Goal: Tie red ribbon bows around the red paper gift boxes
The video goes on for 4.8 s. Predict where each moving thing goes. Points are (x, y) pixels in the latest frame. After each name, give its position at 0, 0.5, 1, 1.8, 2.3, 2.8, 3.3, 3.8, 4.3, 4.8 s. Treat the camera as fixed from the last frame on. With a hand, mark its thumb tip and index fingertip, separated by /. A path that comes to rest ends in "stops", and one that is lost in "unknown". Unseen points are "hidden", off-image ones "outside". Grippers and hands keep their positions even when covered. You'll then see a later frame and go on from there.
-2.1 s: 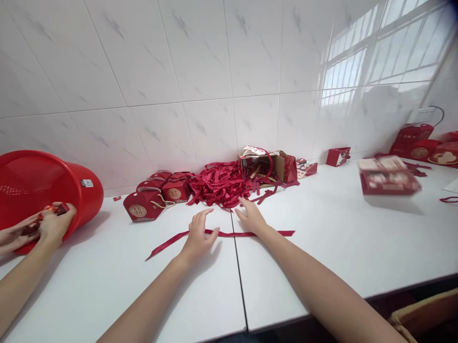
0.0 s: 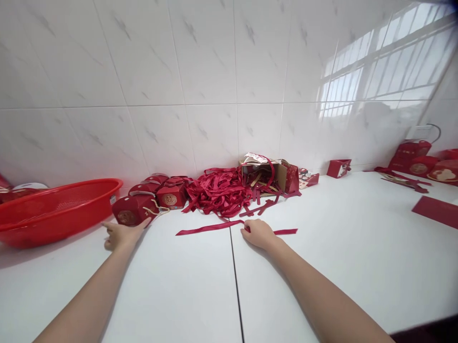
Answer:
red satin ribbon: (236, 223) (239, 221) (258, 222) hidden (233, 230) (231, 228) (225, 223) (224, 217) (227, 232) (236, 292)
red gift box with rope handle: (133, 211) (176, 215) (188, 217) (216, 222) stops
left hand: (152, 214)/(108, 220) (179, 231)/(165, 221) unknown
right hand: (245, 231)/(246, 233) (256, 213)/(250, 204) (257, 210)/(255, 204) (211, 245)/(202, 223) (237, 215)/(236, 198) (265, 197)/(263, 198) (274, 202)/(271, 201) (274, 201)/(276, 199) (280, 198)/(281, 200) (263, 198)/(262, 202)

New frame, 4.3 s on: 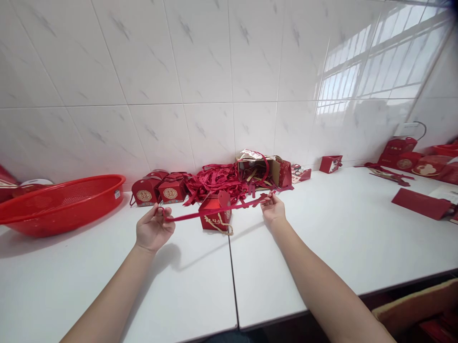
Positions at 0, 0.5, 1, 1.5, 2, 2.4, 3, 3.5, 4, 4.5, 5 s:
red satin ribbon: (218, 210) (227, 260) (220, 262) (222, 261) (224, 260) (228, 258) (231, 256) (227, 258) stops
left hand: (159, 206)/(160, 211) (197, 206)/(191, 211) (207, 196)/(203, 196) (207, 204)/(200, 199) (212, 206)/(205, 199) (214, 208)/(208, 199) (215, 208)/(210, 200) (215, 210)/(211, 201) (218, 212)/(215, 202) stops
right hand: (271, 191)/(271, 192) (255, 191)/(255, 194) (220, 207)/(221, 214) (223, 211)/(225, 219) (222, 213)/(225, 210) (222, 214)/(221, 209) (226, 213)/(226, 208) (222, 208)/(223, 208) (221, 211)/(225, 206) (221, 212)/(217, 203) (218, 211)/(216, 205)

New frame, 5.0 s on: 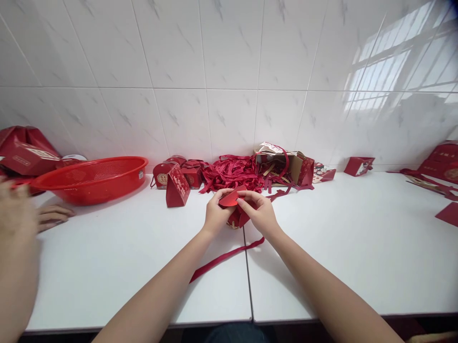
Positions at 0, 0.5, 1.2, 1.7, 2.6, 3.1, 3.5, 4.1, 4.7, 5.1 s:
red satin ribbon: (244, 248) (244, 248) (244, 248) (244, 249) (244, 248) (243, 248) (243, 249) (243, 249) (265, 262) outside
red gift box with rope handle: (235, 209) (236, 208) (237, 208) (237, 208) (236, 208) (236, 208) (235, 208) (234, 206) (243, 250) (252, 292)
left hand: (237, 202)/(234, 192) (235, 203)/(234, 191) (238, 204)/(236, 192) (237, 204)/(235, 192) (235, 204)/(234, 191) (236, 204)/(235, 192) (234, 203)/(232, 191) (232, 200)/(229, 191) (234, 226)/(218, 216) (247, 244)/(235, 215)
right hand: (239, 200)/(236, 194) (239, 201)/(236, 201) (240, 200)/(248, 200) (242, 200)/(246, 197) (244, 201)/(245, 199) (244, 203)/(244, 202) (242, 203)/(238, 202) (249, 198)/(246, 199) (258, 178)/(255, 179) (323, 109)/(312, 116)

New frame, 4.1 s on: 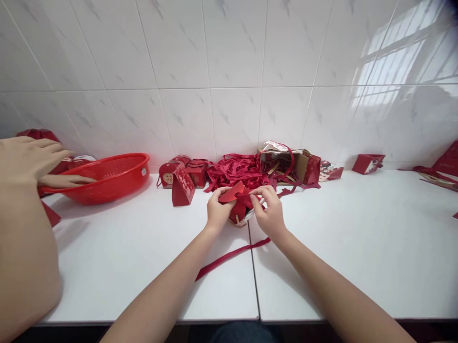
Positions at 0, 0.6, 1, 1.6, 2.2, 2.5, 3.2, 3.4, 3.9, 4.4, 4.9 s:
red satin ribbon: (248, 247) (270, 259) (309, 332) (256, 246) (253, 247) (252, 238) (257, 236) (256, 235) (258, 244) (267, 260) (287, 234)
red gift box with rope handle: (238, 204) (248, 249) (259, 295) outside stops
left hand: (236, 198)/(233, 189) (239, 224)/(222, 214) (253, 242)/(240, 213) (192, 189)/(217, 218) (198, 232)/(202, 251) unknown
right hand: (254, 195)/(250, 197) (263, 175)/(260, 177) (336, 99)/(324, 107) (280, 253)/(278, 239) (317, 272)/(300, 279) (304, 275)/(292, 254) (316, 228)/(309, 234) (320, 228)/(319, 232) (338, 219)/(339, 220) (328, 163)/(311, 171) (291, 167)/(288, 166)

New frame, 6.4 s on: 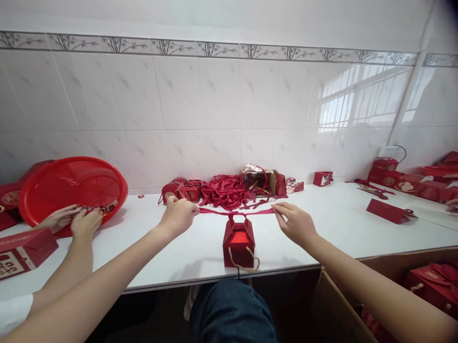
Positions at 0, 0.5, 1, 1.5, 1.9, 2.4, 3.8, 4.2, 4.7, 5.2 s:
red satin ribbon: (235, 213) (240, 229) (243, 230) (243, 231) (242, 231) (240, 234) (243, 233) (240, 235) (242, 234) (244, 230)
red gift box with rope handle: (239, 245) (239, 245) (241, 243) (242, 244) (242, 244) (245, 249) stops
left hand: (202, 215)/(199, 221) (215, 226)/(214, 224) (236, 228)/(230, 216) (241, 229)/(229, 215) (229, 224)/(224, 233) (235, 237)/(234, 248) (240, 236)/(247, 237) (231, 234)/(230, 236) (241, 228)/(232, 235) (237, 225)/(232, 234)
right hand: (277, 210)/(270, 207) (272, 222)/(266, 219) (241, 235)/(239, 226) (245, 227)/(245, 221) (257, 222)/(264, 228) (261, 227)/(265, 238) (249, 238)/(253, 236) (252, 237)/(254, 238) (254, 233)/(257, 234) (259, 233)/(258, 225)

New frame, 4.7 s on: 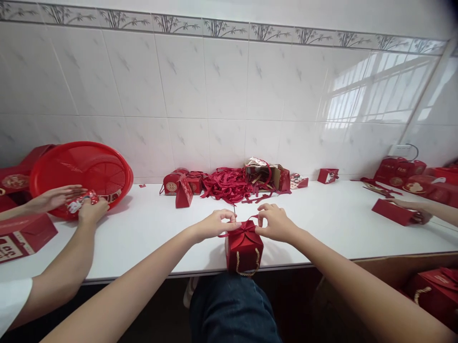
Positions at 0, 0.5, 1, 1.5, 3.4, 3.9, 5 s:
red satin ribbon: (244, 229) (246, 225) (245, 228) (258, 216) (317, 168) stops
red gift box with rope handle: (244, 248) (244, 248) (244, 248) (260, 229) (316, 175) stops
red satin ribbon: hidden hidden hidden hidden (250, 200) (250, 199) (224, 203)
left hand: (245, 223)/(235, 230) (241, 219)/(234, 229) (231, 222)/(227, 229) (213, 230)/(211, 221) (192, 200)/(173, 197) (192, 197)/(176, 191) (220, 205)/(222, 208)
right hand: (257, 228)/(260, 230) (262, 228)/(262, 221) (263, 233)/(262, 220) (262, 229)/(251, 220) (253, 194)/(253, 194) (256, 191)/(253, 190) (225, 203)/(226, 202)

